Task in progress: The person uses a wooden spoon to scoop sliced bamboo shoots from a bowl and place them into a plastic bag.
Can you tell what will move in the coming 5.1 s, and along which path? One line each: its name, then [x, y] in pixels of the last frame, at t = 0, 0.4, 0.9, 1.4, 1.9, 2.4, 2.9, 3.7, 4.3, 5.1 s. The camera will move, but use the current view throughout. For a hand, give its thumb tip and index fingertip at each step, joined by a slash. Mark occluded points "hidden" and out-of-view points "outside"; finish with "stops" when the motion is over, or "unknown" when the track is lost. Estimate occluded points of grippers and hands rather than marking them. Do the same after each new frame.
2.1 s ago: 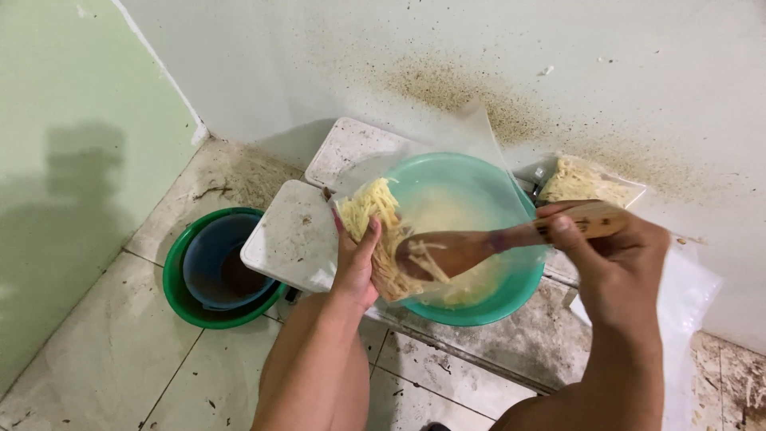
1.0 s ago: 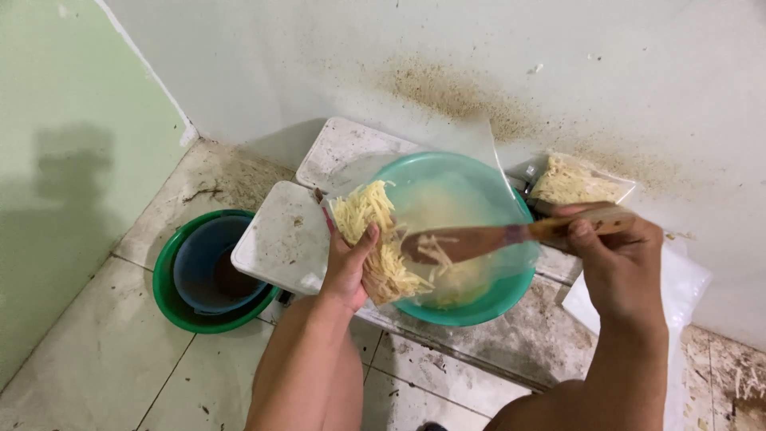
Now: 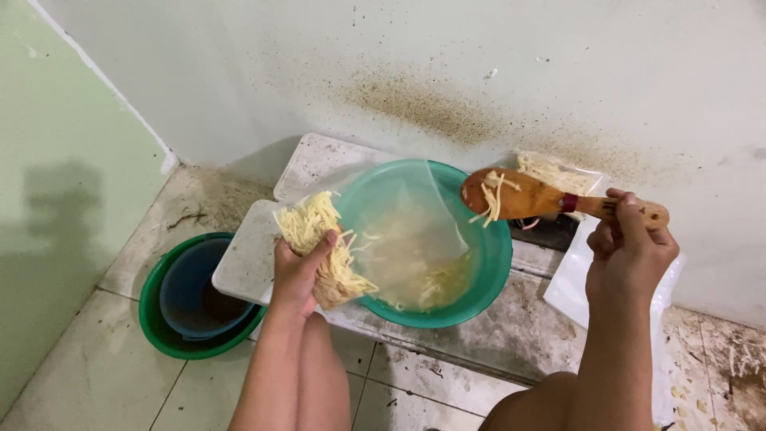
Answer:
wooden spoon: [565, 202] [533, 219] [519, 225] [514, 223] [517, 226] [513, 229] [499, 214] [427, 223] [425, 275] [415, 269]
clear plastic bag partly filled with bamboo shoots: [365, 237] [358, 215] [385, 177] [407, 183] [390, 187] [375, 208] [333, 215] [247, 201] [244, 204] [205, 211]
left hand: [331, 237]/[324, 229] [332, 215]/[320, 197] [369, 187]/[341, 147] [389, 192]/[363, 140] [376, 198]/[349, 149] [351, 219]/[325, 189] [275, 234]/[328, 207] [260, 222]/[300, 191] [264, 218]/[297, 189] [262, 214]/[285, 184]
right hand: [631, 196]/[619, 198] [577, 204]/[575, 208] [559, 203]/[553, 217] [549, 199]/[541, 213] [547, 204]/[548, 221] [547, 217]/[553, 213] [526, 218]/[529, 207] [461, 229]/[439, 222] [447, 270]/[440, 273] [445, 276]/[429, 270]

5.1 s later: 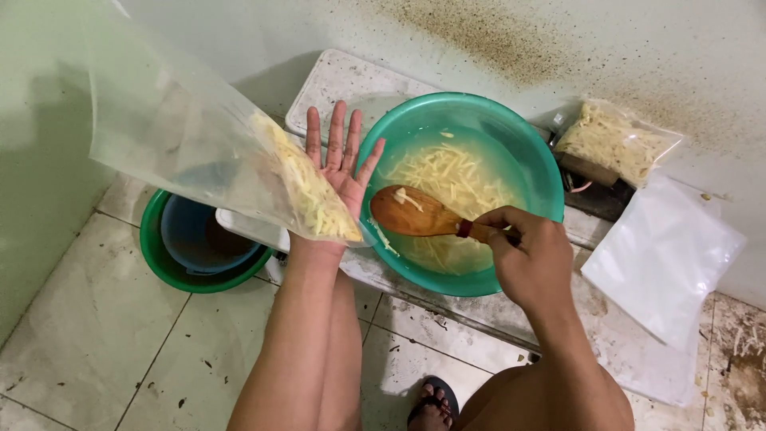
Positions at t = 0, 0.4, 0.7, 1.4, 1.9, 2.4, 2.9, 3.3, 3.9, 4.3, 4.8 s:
wooden spoon: [460, 227] [457, 232] [469, 236] [545, 174] [509, 211] [481, 229] [527, 214] [487, 232] [511, 228] [489, 238] [489, 238]
clear plastic bag partly filled with bamboo shoots: [215, 138] [226, 135] [228, 130] [247, 137] [246, 133] [250, 133] [251, 135] [259, 133] [265, 124] [285, 121] [311, 126]
clump of sliced bamboo shoots: hidden hidden hidden hidden [430, 216] [423, 240] [422, 237] [419, 244] [441, 229] [424, 251] [424, 251]
left hand: [283, 147]/[311, 111] [275, 146]/[314, 112] [284, 147]/[316, 114] [294, 156]/[328, 120] [294, 158]/[328, 120] [297, 155]/[329, 123] [284, 155]/[330, 119] [276, 156]/[332, 119] [277, 158]/[332, 123] [290, 158]/[331, 135] [281, 160]/[321, 138]
right hand: [496, 239]/[476, 231] [496, 241]/[476, 234] [502, 241]/[483, 232] [572, 189]/[553, 167] [543, 218]/[526, 205] [512, 232]/[495, 222] [568, 217]/[544, 201] [517, 235]/[501, 225] [540, 231]/[526, 222] [523, 231]/[507, 234] [525, 230]/[507, 236]

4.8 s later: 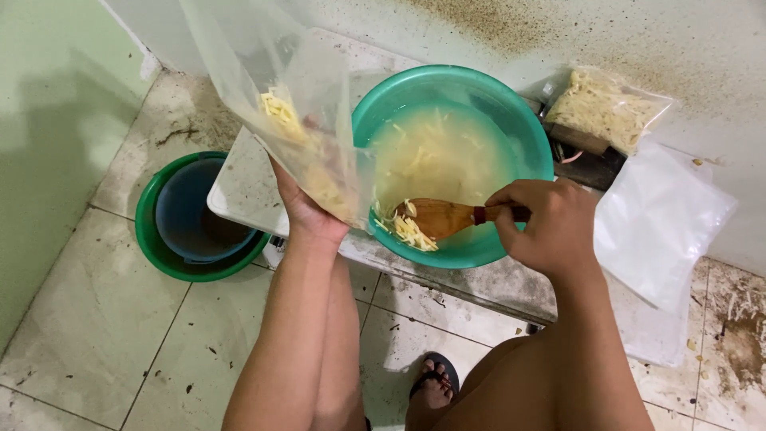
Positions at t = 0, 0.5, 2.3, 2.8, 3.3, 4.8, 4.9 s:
wooden spoon: [476, 214] [483, 195] [493, 227] [493, 227] [493, 227] [494, 219] [495, 216]
clear plastic bag partly filled with bamboo shoots: [293, 110] [320, 117] [376, 138] [400, 145] [352, 126] [372, 122] [358, 118]
clump of sliced bamboo shoots: [412, 231] [414, 185] [430, 240] stops
left hand: [265, 146]/[304, 122] [256, 133]/[308, 107] [308, 137]/[349, 113] [343, 136]/[386, 131] [354, 144]/[387, 137] [300, 130]/[344, 105] [296, 129]/[346, 108]
right hand: [514, 206]/[496, 213] [515, 202]/[500, 191] [577, 185]/[561, 176] unknown

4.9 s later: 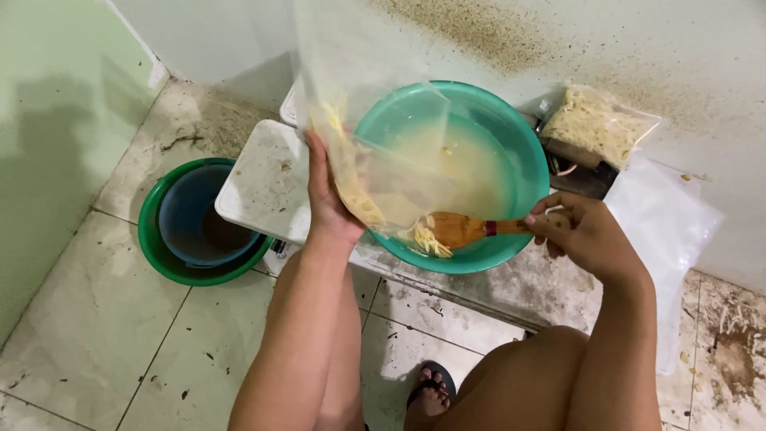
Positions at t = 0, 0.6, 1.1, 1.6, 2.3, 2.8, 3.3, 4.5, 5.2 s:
wooden spoon: [490, 227] [486, 216] [485, 216] [487, 201] [483, 208] [647, 175] [752, 190] [554, 205] [553, 203]
clear plastic bag partly filled with bamboo shoots: [365, 132] [368, 133] [371, 132] [370, 133] [362, 134] [417, 159] [437, 166] [457, 167] [458, 166]
clump of sliced bamboo shoots: [429, 239] [425, 241] [424, 243] [425, 223] [423, 239] [552, 145] [600, 128] [437, 199] [434, 202]
left hand: [308, 140]/[352, 122] [312, 142]/[349, 118] [306, 135]/[344, 117] [305, 127]/[332, 115] [292, 128]/[324, 119] [345, 153]/[378, 141] [370, 157]/[395, 154] [417, 204]/[406, 170] [418, 203]/[406, 164]
right hand: [532, 221]/[534, 221] [550, 188]/[527, 195] [553, 185]/[526, 194] [556, 169]/[529, 183] [555, 170]/[529, 183] outside/[765, 192] outside [674, 211]/[661, 207] [671, 207]/[659, 205]

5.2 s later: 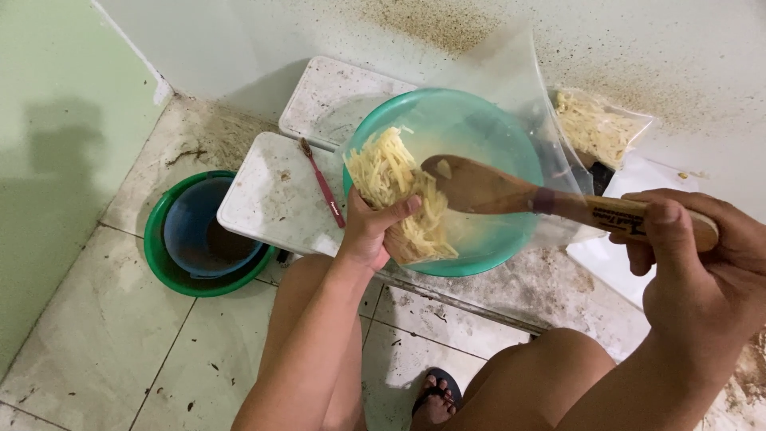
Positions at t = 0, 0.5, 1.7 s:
wooden spoon: [548, 201] [572, 187] [592, 194]
right hand: [662, 202]/[651, 201] [703, 202]/[684, 200] [746, 187]/[693, 192]

